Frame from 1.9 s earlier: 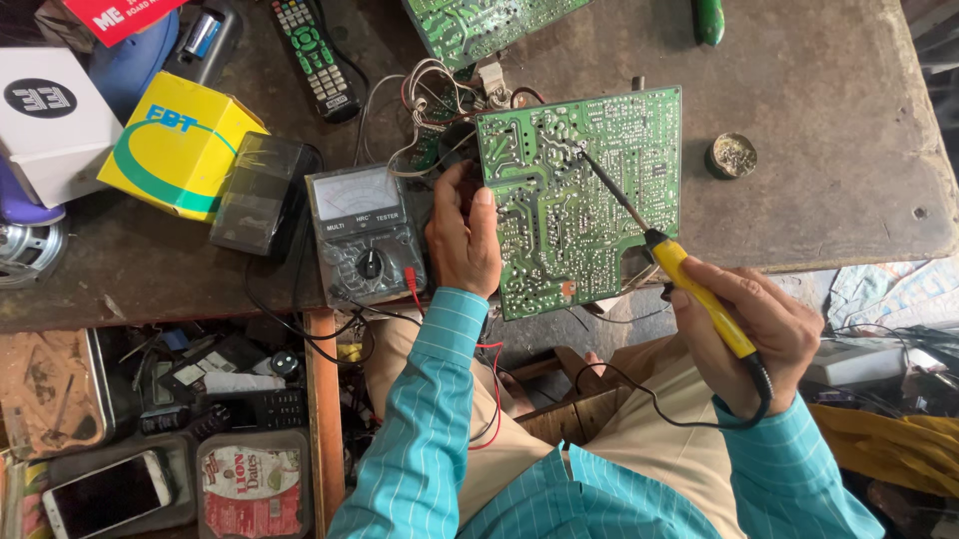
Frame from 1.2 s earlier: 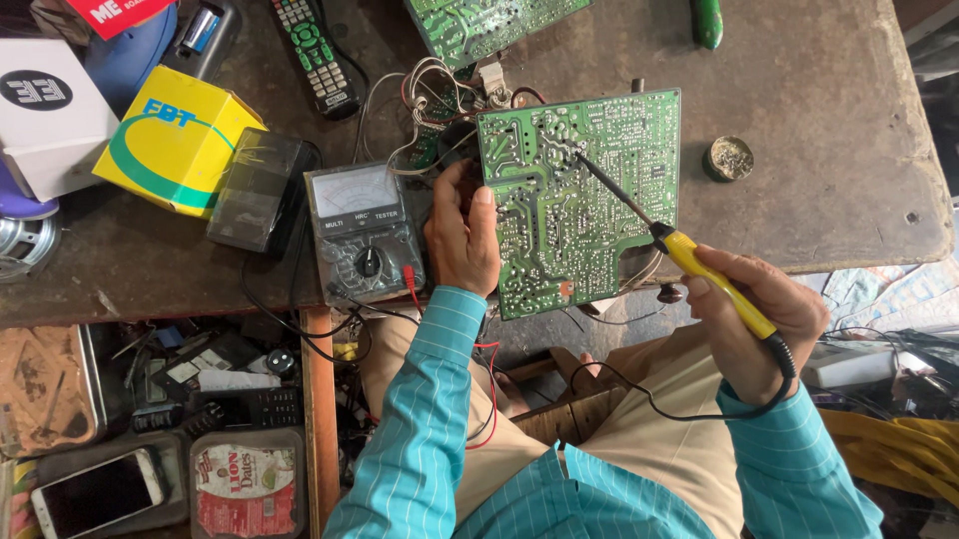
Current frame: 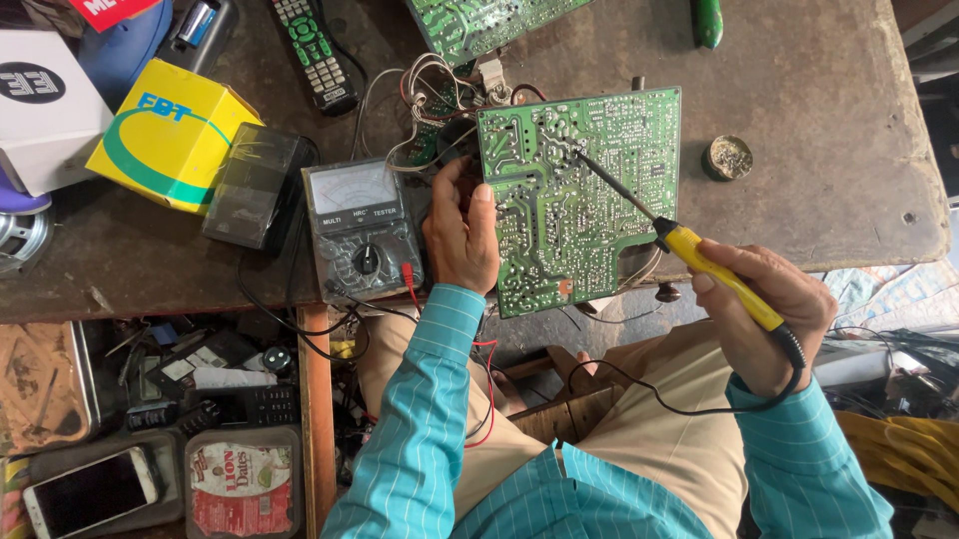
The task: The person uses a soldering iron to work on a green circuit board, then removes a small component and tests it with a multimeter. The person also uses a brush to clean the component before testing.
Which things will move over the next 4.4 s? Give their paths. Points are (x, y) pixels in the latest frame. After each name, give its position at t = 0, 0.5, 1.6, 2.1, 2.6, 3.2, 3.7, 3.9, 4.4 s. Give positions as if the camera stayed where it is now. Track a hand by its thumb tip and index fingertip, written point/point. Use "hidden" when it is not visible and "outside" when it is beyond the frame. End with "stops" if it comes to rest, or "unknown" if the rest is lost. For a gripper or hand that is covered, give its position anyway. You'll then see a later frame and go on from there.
yellow-handled soldering iron: (689, 249) (689, 248) (856, 313) (691, 267) (680, 248) (679, 250) (681, 251) (680, 253) (824, 317)
right hand: (709, 281)/(709, 249) (707, 279)/(709, 250) (869, 342)/(880, 325) (705, 298)/(720, 272) (692, 276)/(699, 250) (691, 275)/(699, 249) (690, 276)/(702, 250) (693, 288)/(705, 260) (853, 343)/(858, 324)

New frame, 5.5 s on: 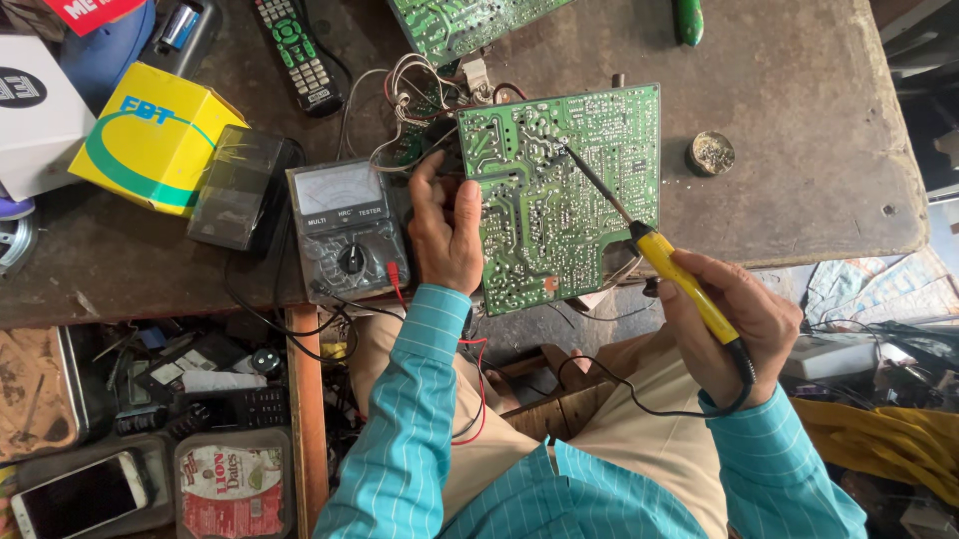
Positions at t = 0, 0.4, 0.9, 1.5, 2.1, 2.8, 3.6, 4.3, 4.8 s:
yellow-handled soldering iron: (659, 256) (658, 258) (661, 259) (659, 262) (658, 261) (786, 301) (668, 247) stops
right hand: (673, 283)/(685, 256) (672, 284)/(681, 257) (672, 284)/(681, 256) (670, 283)/(681, 255) (671, 289)/(680, 261) (786, 326)/(798, 316) (684, 270)/(692, 245) (678, 274)/(687, 249) (678, 277)/(687, 248)

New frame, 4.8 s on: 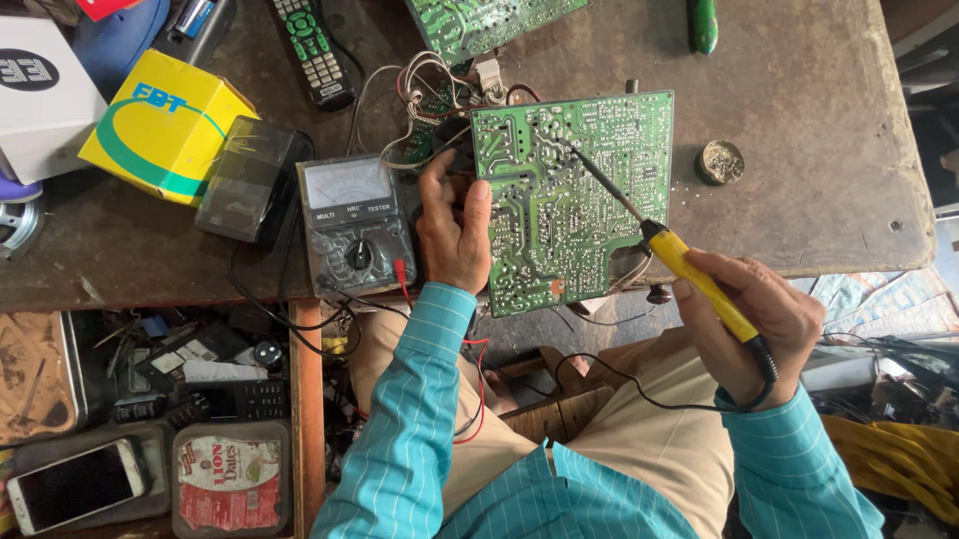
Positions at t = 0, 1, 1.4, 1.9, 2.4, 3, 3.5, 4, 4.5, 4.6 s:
yellow-handled soldering iron: (674, 253) (793, 297) (672, 262) (666, 258) (667, 263) (787, 325) (681, 288) stops
left hand: (479, 184)/(453, 153) (475, 191)/(447, 155) (476, 188)/(448, 156) (475, 188)/(449, 156) (477, 188)/(451, 156) (476, 183)/(448, 148) (476, 205)/(431, 163) stops
right hand: (687, 283)/(697, 255) (808, 325)/(828, 305) (685, 293)/(693, 266) (680, 284)/(689, 260) (679, 296)/(688, 266) (806, 335)/(814, 322) (700, 319)/(714, 292) (691, 313)/(706, 284) stops

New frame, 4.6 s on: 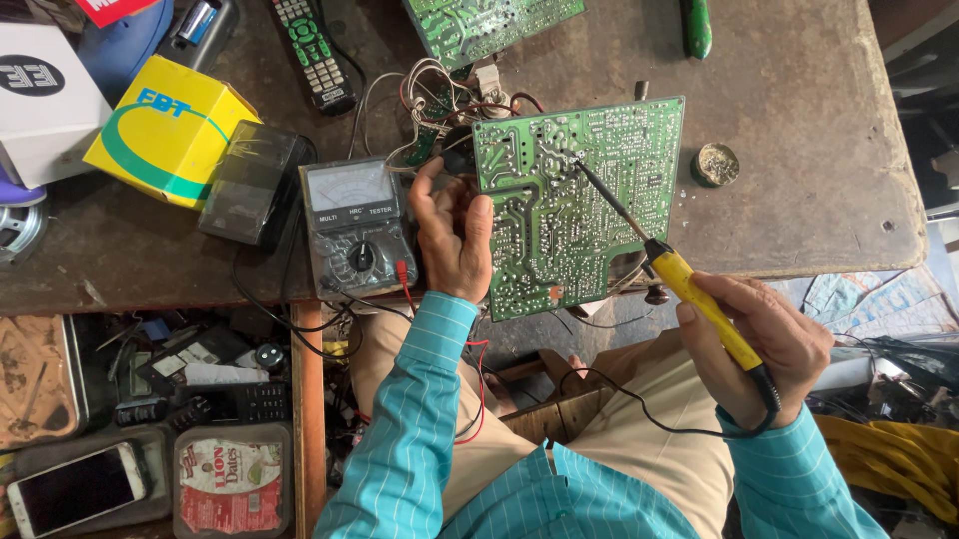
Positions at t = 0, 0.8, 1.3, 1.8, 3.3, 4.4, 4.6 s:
yellow-handled soldering iron: (676, 275) (822, 304) (802, 254) (697, 286) (674, 273) (673, 265) (675, 261)
right hand: (691, 302)/(704, 279) (841, 338)/(851, 315) (820, 266)/(814, 257) (719, 317)/(731, 289) (688, 302)/(699, 273) (686, 289)/(698, 262) (689, 292)/(701, 264)

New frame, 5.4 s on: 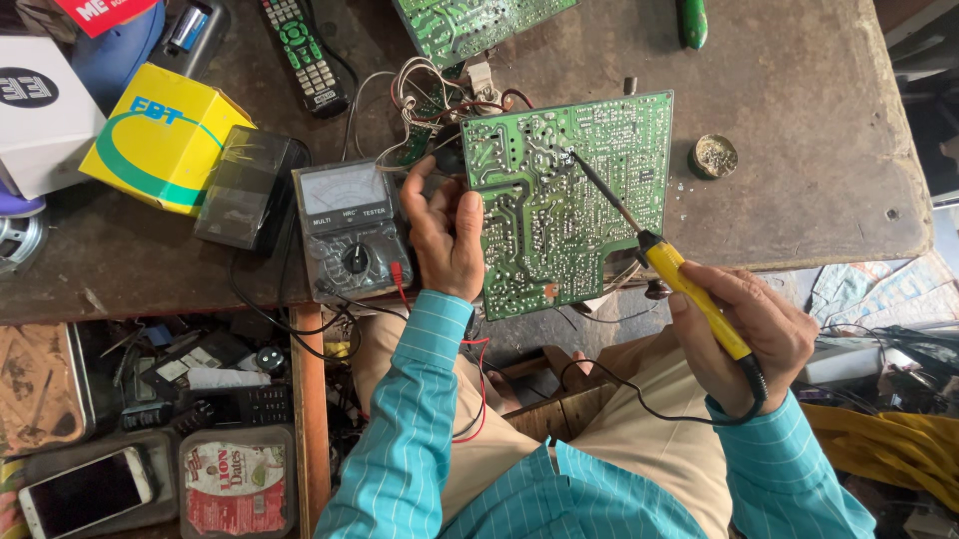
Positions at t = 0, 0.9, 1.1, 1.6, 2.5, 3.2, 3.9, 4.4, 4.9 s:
yellow-handled soldering iron: (668, 265) (668, 263) (665, 272) (671, 265) (670, 273) (871, 331) (708, 307) (680, 265) (675, 257)
right hand: (684, 291)/(695, 264) (680, 291)/(692, 265) (680, 298)/(688, 269) (684, 293)/(692, 266) (685, 303)/(694, 272) (885, 375)/(902, 343) (722, 341)/(726, 323) (703, 286)/(702, 265) (702, 278)/(693, 256)

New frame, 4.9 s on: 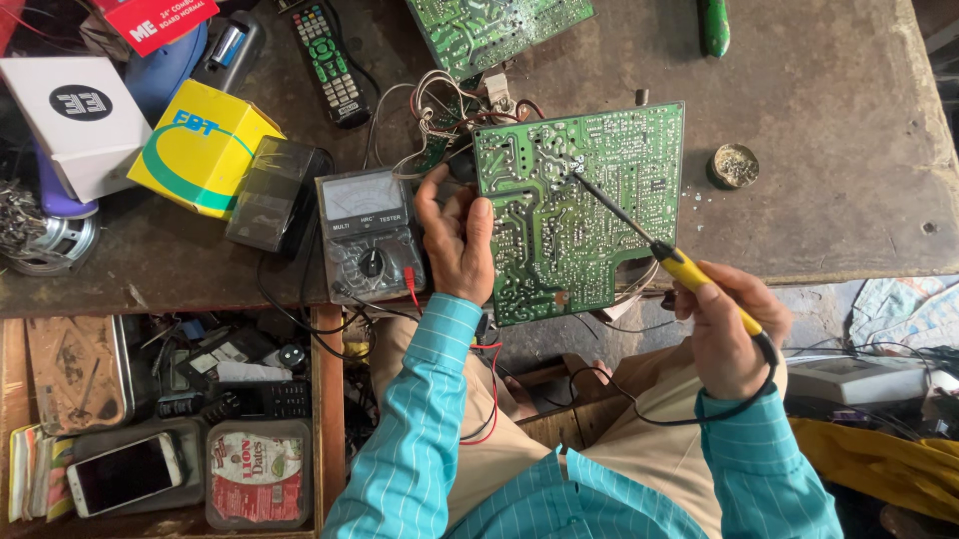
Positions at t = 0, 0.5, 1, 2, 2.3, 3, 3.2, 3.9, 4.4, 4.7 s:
yellow-handled soldering iron: (683, 269) (681, 270) (692, 255) (683, 268) (683, 268) (683, 269) (693, 259) (828, 385) (856, 365) (857, 330)
green circuit board with notched corner: (578, 211) (581, 211) (579, 209) (579, 209) (579, 210) (579, 209) (580, 209) (579, 236) (567, 340) (567, 340)
left hand: (480, 204)/(444, 168) (483, 203)/(446, 169) (480, 204)/(443, 167) (480, 203)/(443, 166) (479, 203)/(442, 167) (479, 203)/(443, 166) (478, 201)/(443, 165) (491, 240)/(457, 211) (577, 516)/(566, 485) outside/(598, 524)
right hand: (710, 291)/(702, 269) (709, 282)/(696, 263) (723, 273)/(712, 252) (711, 279)/(701, 258) (712, 280)/(699, 258) (711, 284)/(699, 263) (725, 275)/(711, 254) (860, 431)/(858, 419) (867, 417)/(875, 395) (862, 411)/(845, 391)

